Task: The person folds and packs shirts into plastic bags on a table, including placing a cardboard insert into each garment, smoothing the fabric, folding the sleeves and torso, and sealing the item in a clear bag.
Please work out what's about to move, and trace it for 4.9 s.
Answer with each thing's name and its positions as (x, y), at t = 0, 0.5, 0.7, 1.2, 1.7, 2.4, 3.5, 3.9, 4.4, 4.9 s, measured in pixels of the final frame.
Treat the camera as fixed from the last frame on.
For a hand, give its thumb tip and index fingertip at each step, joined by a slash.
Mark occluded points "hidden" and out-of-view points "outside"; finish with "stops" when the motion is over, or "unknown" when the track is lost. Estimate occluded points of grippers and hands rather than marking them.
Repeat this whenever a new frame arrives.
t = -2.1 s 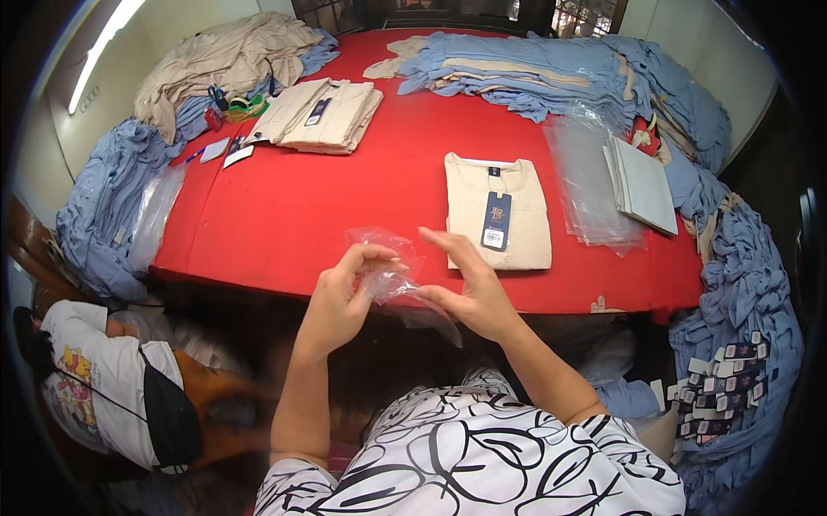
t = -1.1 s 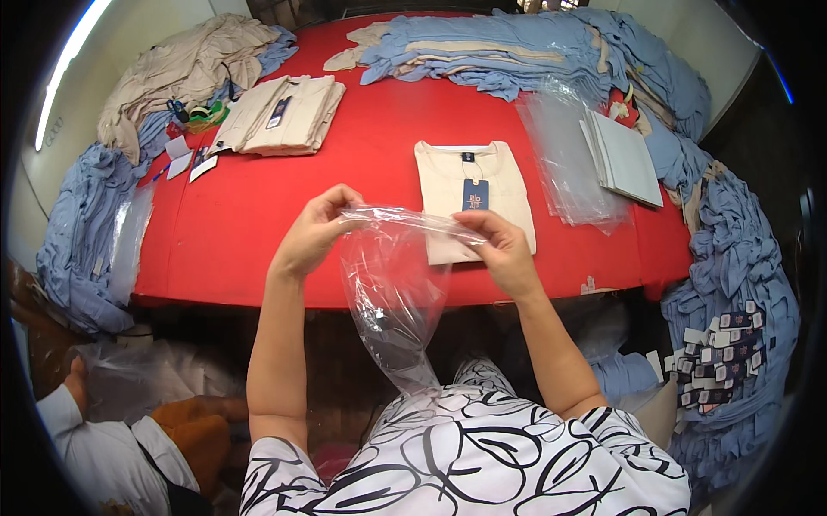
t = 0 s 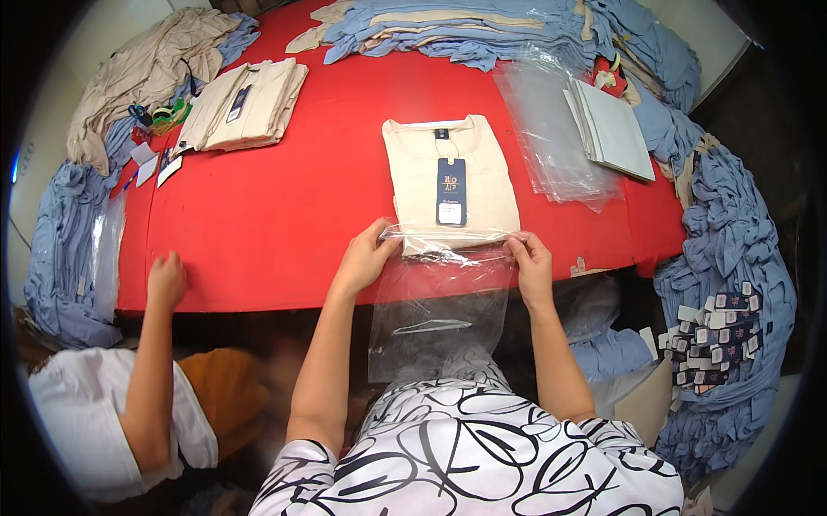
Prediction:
clear plastic bag: (439, 307) (457, 273) (464, 265) (460, 246) (452, 212) (395, 161) (433, 145) (437, 153) stops
folded beige shirt: (451, 184) (451, 184) (451, 184) (451, 184) (449, 179) (405, 152) (430, 127) (432, 132) stops
left hand: (395, 238)/(391, 237) (406, 235)/(402, 220) (401, 228)/(402, 216) (395, 191)/(393, 187) (395, 157)/(393, 154) (480, 169)/(473, 160) (435, 210)/(444, 193) (423, 236)/(430, 207) (429, 222)/(437, 195) (436, 231)/(460, 206)
right hand: (510, 242)/(507, 238) (521, 225)/(523, 223) (513, 209)/(515, 205) (498, 174)/(499, 173) (479, 147)/(484, 142) (471, 167)/(460, 172) (378, 122)/(376, 99) (421, 140)/(425, 108) (470, 191)/(471, 174) (462, 242)/(464, 238)

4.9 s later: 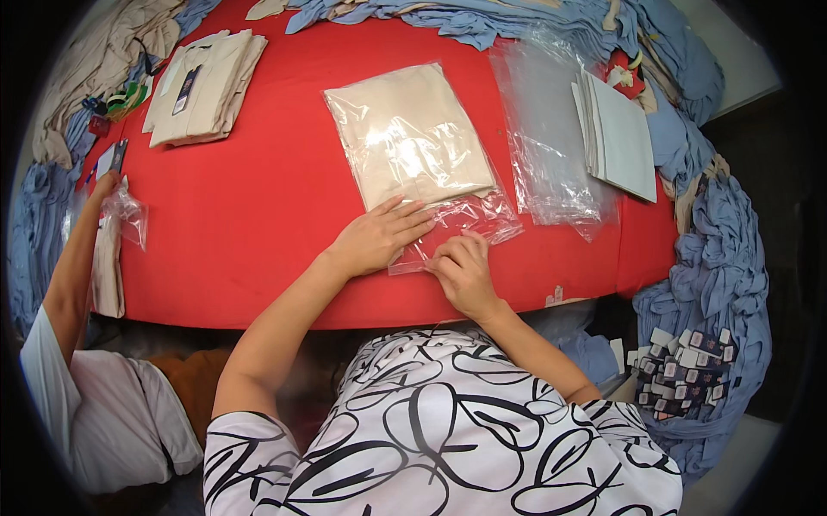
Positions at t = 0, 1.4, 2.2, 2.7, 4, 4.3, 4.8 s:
clear plastic bag: (416, 161) (432, 161) (433, 168) (424, 175) (417, 159) (419, 164) (420, 155)
folded beige shirt: (410, 139) (426, 140) (421, 145) (419, 157) (417, 160) (419, 164) (420, 156)
left hand: (403, 246)/(433, 221) (409, 244)/(442, 223) (419, 271)/(451, 256) (422, 272)/(444, 256) (357, 189)/(361, 198) (355, 188)/(356, 200) (381, 122)/(377, 112)
right hand: (431, 266)/(433, 262) (512, 250)/(506, 237) (486, 173)/(496, 132) unknown

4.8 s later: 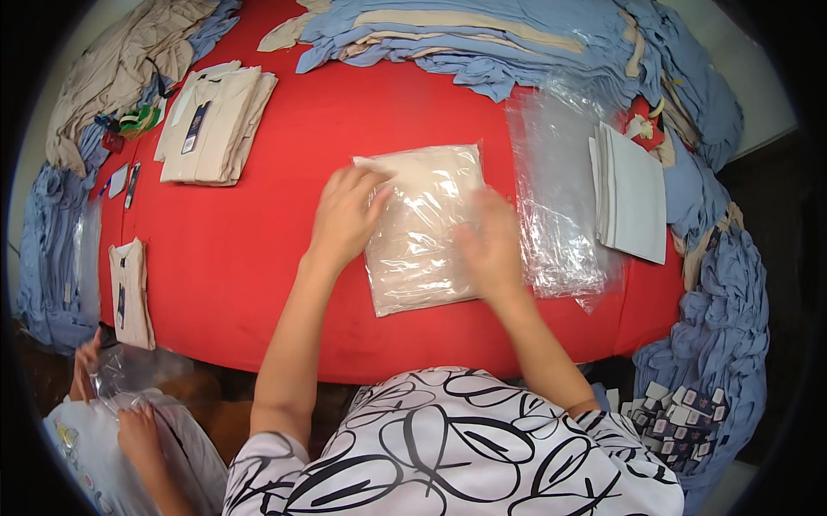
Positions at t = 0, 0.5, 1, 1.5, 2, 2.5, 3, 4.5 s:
clear plastic bag: (424, 230) (427, 242) (430, 225) (412, 215) (421, 229) (362, 238) (360, 254) (200, 60)
folded beige shirt: (424, 230) (427, 242) (430, 225) (412, 215) (421, 229) (362, 238) (360, 254) (200, 60)
left hand: (385, 194)/(382, 180) (440, 193)/(451, 177) (390, 271)/(392, 241) (427, 275)/(420, 235) (429, 291)/(424, 250) (331, 305)/(322, 275) (323, 305)/(306, 286) (374, 172)/(358, 143)
right hand: (456, 226)/(480, 191) (379, 259)/(398, 209) (409, 281)/(405, 251) (449, 234)/(473, 204) (476, 224)/(464, 219) (469, 185)/(427, 209) (405, 292)/(419, 258) outside

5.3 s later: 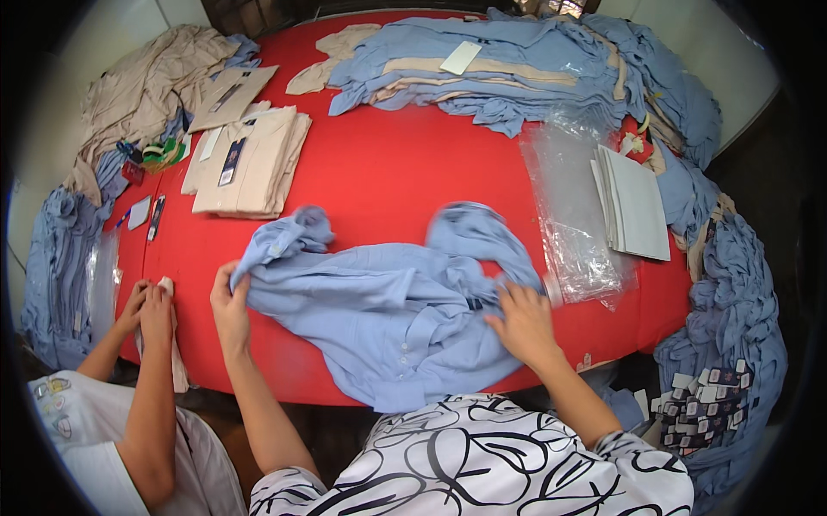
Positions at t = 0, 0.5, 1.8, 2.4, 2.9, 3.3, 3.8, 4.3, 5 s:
light blue shirt: (394, 310) (412, 315) (435, 200) (440, 258) (437, 262) (437, 262) (455, 245) (422, 255) (422, 255)
cardboard insert sheet: (637, 204) (637, 204) (637, 204) (637, 204) (641, 206) (553, 198) (340, 285) stops
left hand: (252, 274)/(250, 262) (274, 292)/(261, 287) (414, 323)/(398, 322) (299, 348)/(283, 330) (318, 281)/(304, 258) (272, 281)/(254, 266) (280, 336)/(273, 334) (356, 287)/(340, 268) (353, 290)/(321, 269)
right hand: (485, 317)/(499, 289) (357, 300)/(358, 277) (572, 244)/(574, 234) (597, 305)/(602, 286) (618, 215)/(636, 207) (593, 226)/(584, 213) (371, 228)/(362, 224) stops

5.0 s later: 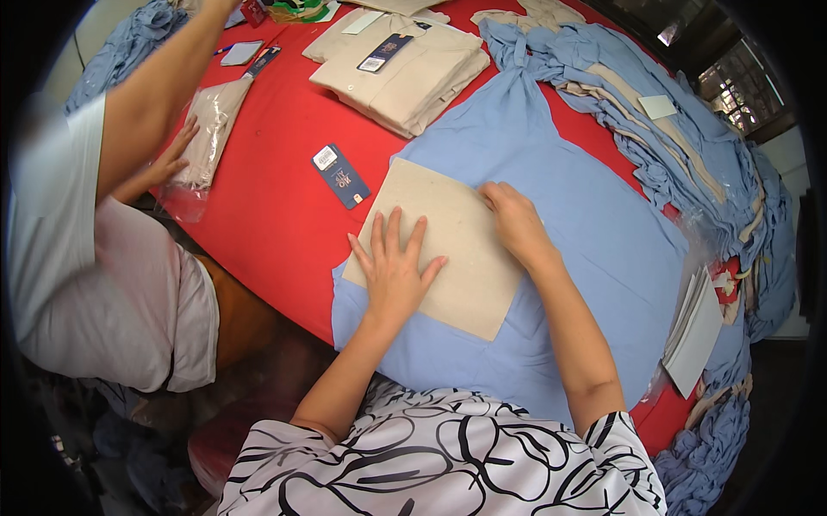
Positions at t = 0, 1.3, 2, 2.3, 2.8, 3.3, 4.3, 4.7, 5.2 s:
light blue shirt: (536, 264) (534, 309) (529, 319) (522, 324) (519, 335) (520, 338) (541, 302) (552, 297) (543, 297)
cardboard insert sheet: (437, 248) (422, 289) (380, 233) (382, 232) (378, 226) (413, 279) (374, 219) (385, 200) (397, 170)
left hand: (441, 260)/(421, 221) (416, 257)/(398, 209) (413, 253)/(428, 237) (420, 264)/(432, 238) (417, 269)/(424, 247) (431, 278)/(427, 233) (402, 239)/(408, 223) (395, 232)/(411, 213) (396, 208)/(398, 198)
right hand: (495, 204)/(484, 197) (408, 255)/(408, 222) (663, 322)/(668, 313) (641, 345)/(659, 325) (532, 367)/(544, 346) (585, 333)/(590, 322) (565, 411)/(572, 408) (632, 339)/(641, 332) (636, 339)/(648, 331)

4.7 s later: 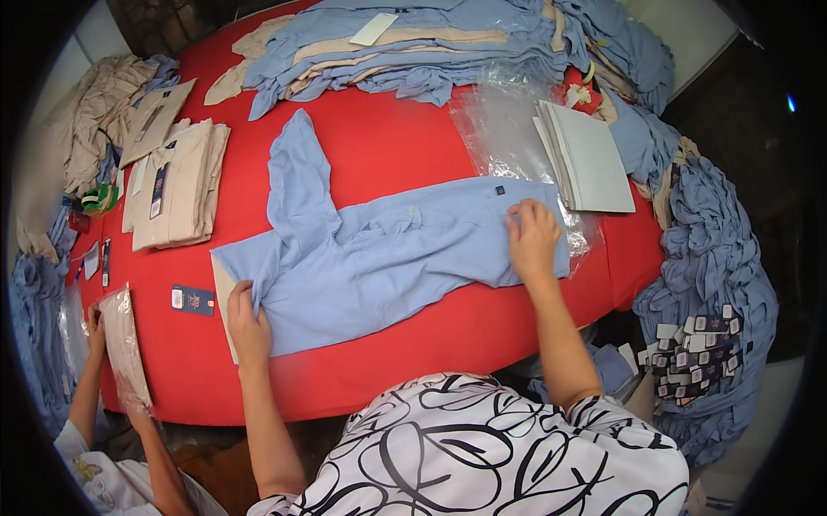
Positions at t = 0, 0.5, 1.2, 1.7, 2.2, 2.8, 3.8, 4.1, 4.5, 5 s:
light blue shirt: (388, 258) (390, 264) (354, 268) (366, 268) (381, 263) (407, 257) (293, 276) (285, 287) (353, 254) (360, 228)
cardboard insert sheet: (224, 294) (218, 267) (216, 264) (220, 263) (217, 257) (221, 288) (214, 246) (213, 248) (354, 334) (398, 291)
left hand: (254, 309)/(250, 287) (241, 292)/(236, 284) (252, 273)/(241, 274) (249, 268)/(244, 263) (237, 268)/(234, 259) (418, 277)/(415, 238) (244, 264)/(243, 252) (226, 304)/(211, 300) (319, 304)/(312, 313) (323, 296)/(305, 295)
right hand: (519, 219)/(523, 206) (532, 214)/(538, 198) (262, 222)/(253, 211) (376, 298)/(371, 277) (382, 258)/(381, 235) (556, 233)/(572, 223) (447, 247)/(425, 225) (392, 282)/(380, 262) (350, 240)/(354, 195) (413, 239)/(413, 215)

